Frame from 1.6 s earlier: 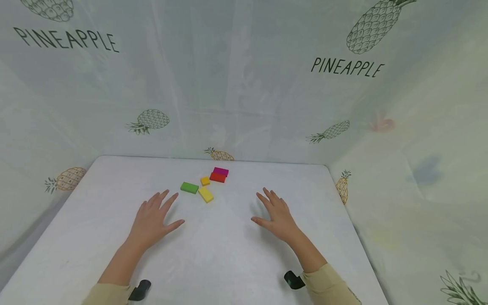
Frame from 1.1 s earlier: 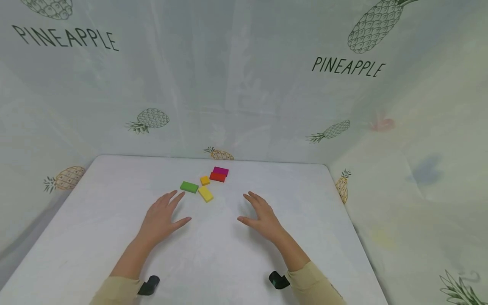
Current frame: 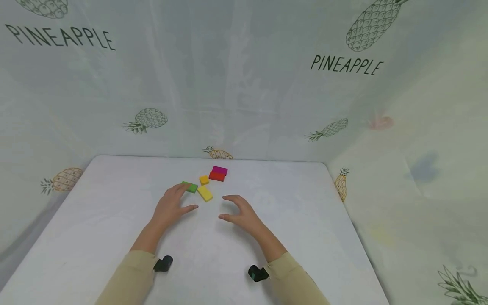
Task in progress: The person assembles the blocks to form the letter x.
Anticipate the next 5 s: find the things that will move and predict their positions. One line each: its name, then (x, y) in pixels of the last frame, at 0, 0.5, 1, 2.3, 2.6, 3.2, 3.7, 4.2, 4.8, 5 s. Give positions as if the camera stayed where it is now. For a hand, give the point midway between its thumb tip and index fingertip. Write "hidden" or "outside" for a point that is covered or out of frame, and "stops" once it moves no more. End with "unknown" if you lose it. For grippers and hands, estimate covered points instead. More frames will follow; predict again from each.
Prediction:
green rectangular block: (190, 186) (190, 186) (191, 187) (189, 189) (188, 190) (189, 196) (191, 204) (195, 212) (199, 219) (199, 220)
left hand: (192, 198) (192, 193) (193, 193) (188, 192) (187, 194) (189, 199) (191, 207) (195, 215) (199, 221) (199, 224)
right hand: (221, 208) (216, 209) (212, 211) (208, 208) (207, 208) (208, 208) (209, 211) (212, 214) (214, 217) (214, 218)

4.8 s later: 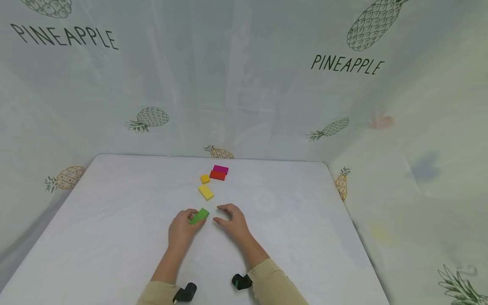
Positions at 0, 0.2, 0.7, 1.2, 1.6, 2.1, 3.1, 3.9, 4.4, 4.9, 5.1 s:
right hand: (215, 216) (215, 216) (215, 219) (215, 220) (215, 220) (215, 220) (214, 194) (207, 185) (206, 182) stops

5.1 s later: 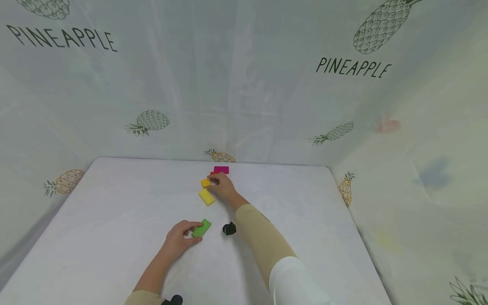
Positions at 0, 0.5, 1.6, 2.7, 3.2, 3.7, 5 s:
small orange-yellow square block: (205, 182) (206, 183) (210, 183) (217, 197) (217, 204) (214, 211) (212, 215)
right hand: (206, 184) (206, 184) (210, 185) (218, 200) (217, 207) (215, 213) (211, 218)

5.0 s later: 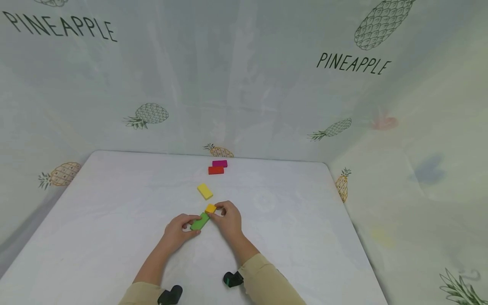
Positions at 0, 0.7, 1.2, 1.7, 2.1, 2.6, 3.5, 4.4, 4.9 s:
right hand: (210, 212) (208, 213) (208, 214) (210, 214) (210, 214) (210, 214) (211, 204) (204, 195) (199, 196)

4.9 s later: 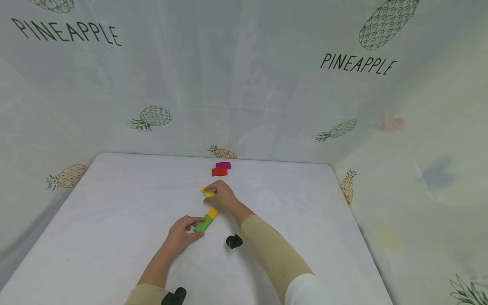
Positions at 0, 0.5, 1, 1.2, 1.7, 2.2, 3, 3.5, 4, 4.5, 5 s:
yellow rectangular block: (208, 192) (208, 193) (208, 192) (208, 193) (208, 192) (211, 194) (220, 197) stops
right hand: (203, 198) (202, 199) (203, 199) (204, 198) (205, 198) (209, 198) (219, 199) stops

